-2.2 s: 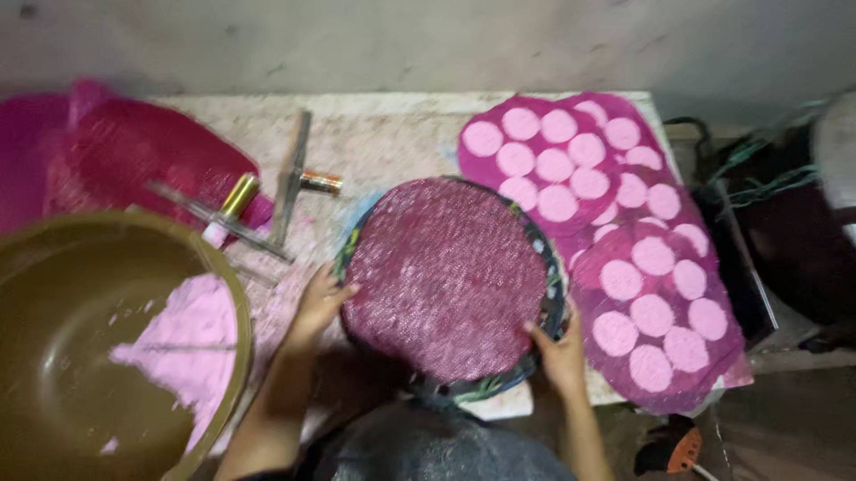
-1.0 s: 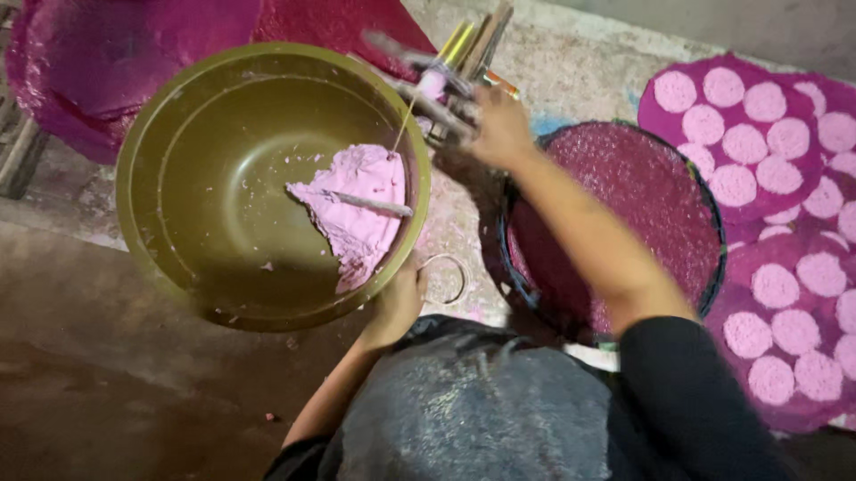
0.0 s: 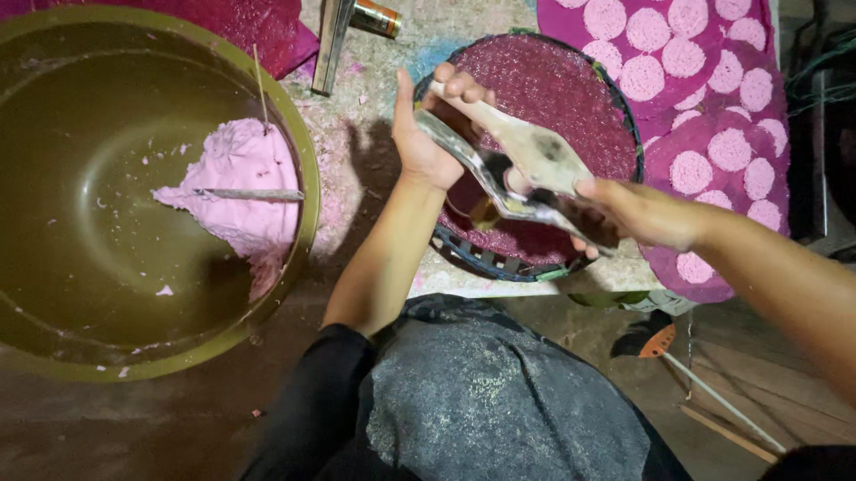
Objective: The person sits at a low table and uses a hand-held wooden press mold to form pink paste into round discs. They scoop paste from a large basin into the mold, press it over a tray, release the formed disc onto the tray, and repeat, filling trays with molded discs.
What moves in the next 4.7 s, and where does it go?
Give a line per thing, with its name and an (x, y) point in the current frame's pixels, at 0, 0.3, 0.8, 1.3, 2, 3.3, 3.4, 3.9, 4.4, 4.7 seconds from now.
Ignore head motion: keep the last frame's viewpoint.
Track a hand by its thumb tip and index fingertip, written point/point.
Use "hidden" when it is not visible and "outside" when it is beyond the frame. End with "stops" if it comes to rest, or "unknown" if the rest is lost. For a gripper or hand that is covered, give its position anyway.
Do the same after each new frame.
wooden press mold with gold barrel: (524, 167) (492, 159) (500, 144) (512, 146) (538, 158) (650, 220) (653, 219) (660, 214) (652, 202) (505, 260)
thin white ring mold: (472, 190) (472, 191) (472, 191) (472, 191) (472, 191) (474, 191) (475, 191) (469, 189) (485, 131) (478, 111)
left hand: (394, 69)/(437, 84) (365, 75)/(396, 93) (395, 47)/(415, 72) (401, 64)/(425, 84) (449, 124)/(454, 125) (462, 224)/(485, 211) (463, 229)/(489, 211) (480, 224)/(470, 148) (511, 180)/(501, 74) (536, 325)/(589, 253)
right hand: (582, 180)/(568, 230) (540, 174)/(550, 225) (535, 166)/(545, 190) (543, 165)/(555, 196) (589, 206)/(555, 212) (673, 274)/(624, 250) (676, 274)/(629, 249) (683, 269)/(636, 244) (660, 260)/(622, 248) (587, 326)/(613, 276)

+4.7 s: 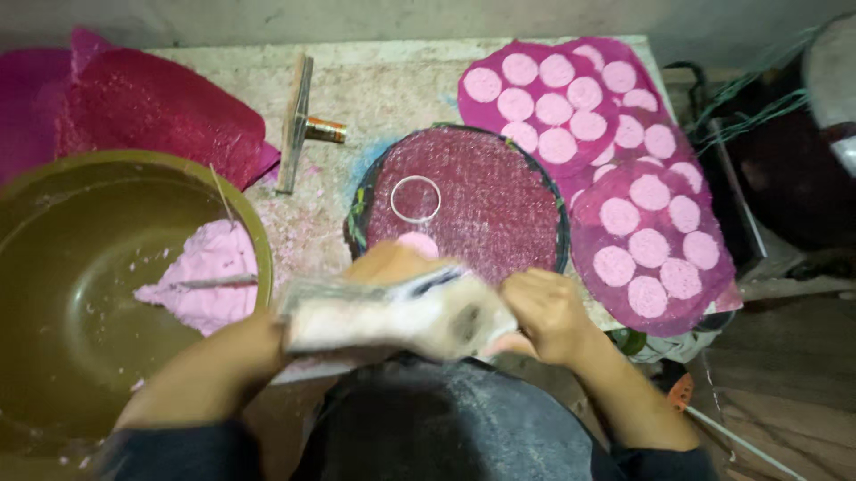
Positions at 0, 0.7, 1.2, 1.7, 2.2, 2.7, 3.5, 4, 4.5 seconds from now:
wooden press mold with gold barrel: (435, 314) (242, 389) (89, 327) outside outside outside outside outside (76, 332)
long thin paste spatula: (217, 282) (217, 282) (178, 267) (142, 254) (204, 304) (99, 326) (81, 335) (91, 325) (101, 329)
left hand: (433, 362)/(470, 291) (191, 396)/(208, 364) (119, 355)/(115, 328) outside outside outside (20, 336)/outside (21, 318)/outside (101, 332)/(72, 300)
right hand: (489, 359)/(510, 311) (311, 380)/(331, 356) (82, 241)/(2, 235) (167, 266)/(166, 261) (225, 316)/(233, 312) (64, 336)/(56, 329) (104, 353)/(49, 332) (113, 342)/(68, 325) (106, 340)/(86, 326)

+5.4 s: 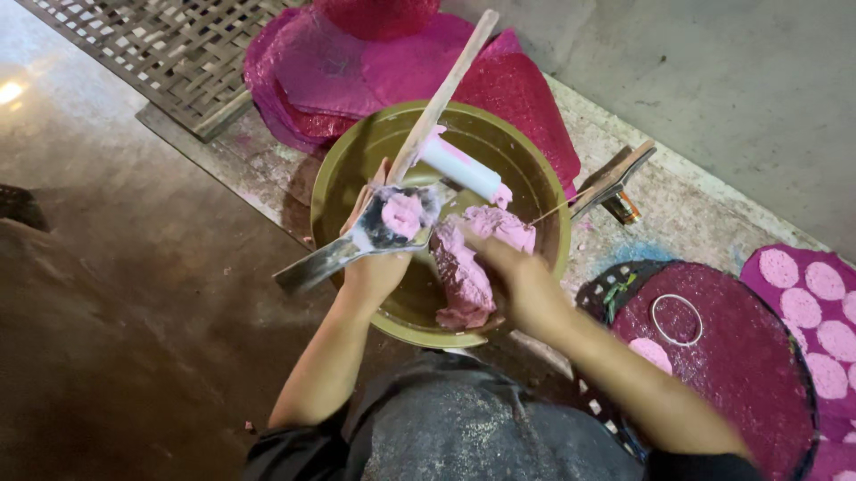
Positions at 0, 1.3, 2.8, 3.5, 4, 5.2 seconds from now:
wooden press mold with gold barrel: (401, 200) (391, 181) (338, 184) (594, 339) (709, 400) outside
thin white ring mold: (677, 319) (677, 319) (677, 319) (677, 319) (677, 319) (718, 367)
long thin paste spatula: (461, 240) (460, 190) (478, 242) (501, 259) stops
left hand: (420, 219)/(392, 176) (406, 222)/(409, 201) (372, 202)/(360, 169) (572, 364)/(576, 334) (652, 397)/(665, 353) (685, 380)/(710, 324)
right hand: (492, 271)/(461, 219) (490, 218)/(476, 197) (527, 265)/(524, 241) (702, 361)/(709, 310) outside outside/(825, 471)

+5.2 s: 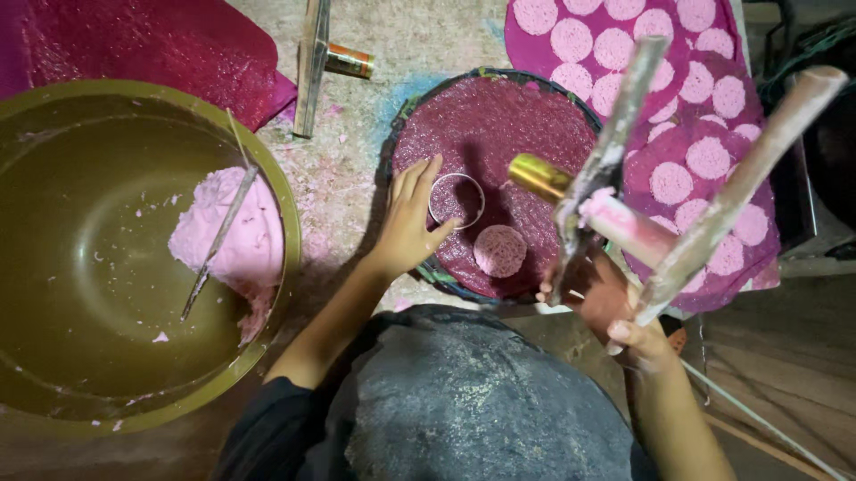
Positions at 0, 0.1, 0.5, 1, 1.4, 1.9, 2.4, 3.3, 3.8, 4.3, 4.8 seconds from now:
wooden press mold with gold barrel: (622, 224) (592, 218) (350, 189) (569, 128) (659, 205) (658, 204) (517, 223) (494, 166) (506, 167) (480, 172) (497, 162)
thin white ring mold: (456, 202) (453, 202) (441, 203) (422, 204) (451, 199) (463, 197) (466, 204) stops
left hand: (457, 220)/(439, 155) (446, 212)/(433, 160) (385, 230)/(371, 210) (383, 232)/(370, 197) (459, 238)/(476, 180) (473, 228)/(471, 218) (402, 108)/(479, 95) (394, 79)/(404, 74) (419, 81)/(428, 81) (392, 83)/(405, 86) (402, 73)/(423, 72)
right hand: (612, 332)/(567, 239) (589, 334)/(541, 237) (419, 316)/(347, 228) (568, 265)/(525, 163) (636, 320)/(609, 219) (633, 308)/(606, 220) (597, 269)/(525, 286) (556, 195)/(538, 242) (551, 197)/(557, 236) (525, 197)/(519, 237) (539, 194)/(544, 231)

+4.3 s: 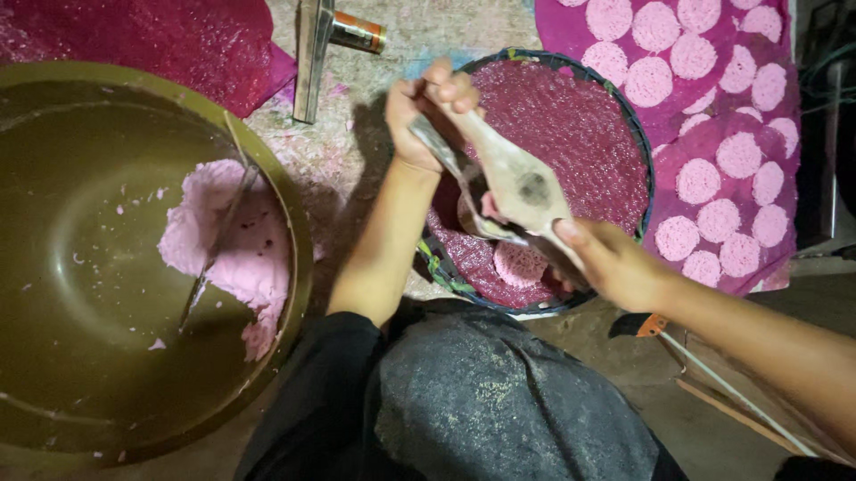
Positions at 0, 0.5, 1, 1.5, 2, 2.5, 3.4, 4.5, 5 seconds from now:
wooden press mold with gold barrel: (515, 190) (534, 179) (600, 209) (712, 254) (712, 269) (675, 248) (475, 197) (482, 168) (479, 174)
thin white ring mold: (484, 211) (484, 211) (484, 211) (494, 209) (466, 147) (460, 199) (457, 210) stops
left hand: (416, 80)/(433, 86) (431, 70)/(456, 71) (481, 213)/(488, 132) (490, 247)/(501, 167) (421, 162)/(402, 105) (458, 236)/(462, 230) (347, 111)/(373, 132) (363, 75)/(387, 100) (366, 97)/(409, 96)
right hand: (565, 223)/(551, 260) (579, 217)/(577, 251) (637, 291)/(604, 232) (704, 337)/(672, 264) (710, 356)/(680, 277) (678, 331)/(642, 274) (517, 219)/(540, 249) (520, 195)/(521, 182) (529, 209)/(523, 214)

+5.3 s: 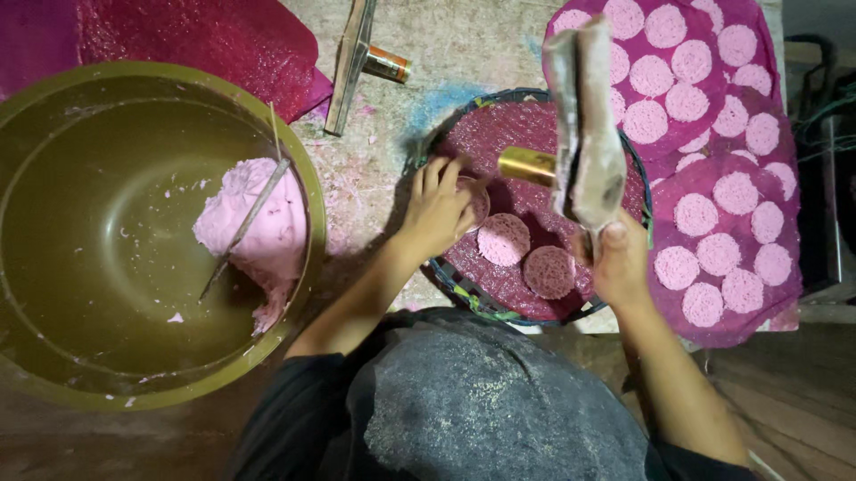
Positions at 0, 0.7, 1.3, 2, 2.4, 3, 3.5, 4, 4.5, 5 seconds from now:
wooden press mold with gold barrel: (586, 160) (632, 202) (655, 211) (456, 444) (321, 437) (76, 285) (38, 333) (28, 340) (100, 320) (55, 303)
thin white ring mold: (463, 204) (467, 204) (493, 164) (497, 137) (497, 137) (497, 137) (497, 137) (497, 137) (497, 137) hidden
long thin paste spatula: (245, 227) (245, 227) (245, 227) (245, 227) (245, 227) (245, 227) (215, 190) (295, 261) (228, 238) (142, 275)
left hand: (468, 209)/(475, 189) (472, 238)/(465, 166) (507, 200)/(497, 116) (426, 424)/(428, 407) (262, 391)/(268, 382) (121, 325)/(131, 312) (77, 331)/(54, 323) (66, 329)/(13, 321) (114, 321)/(49, 283) (68, 318)/(1, 277)
right hand: (619, 228)/(578, 214) (652, 270)/(603, 246) (665, 280)/(615, 258) (518, 472)/(531, 397) (386, 446)/(407, 405) (174, 206)/(140, 191) (235, 227)/(242, 218) (311, 276)/(284, 279) (177, 284)/(164, 265) (111, 319)/(92, 310)

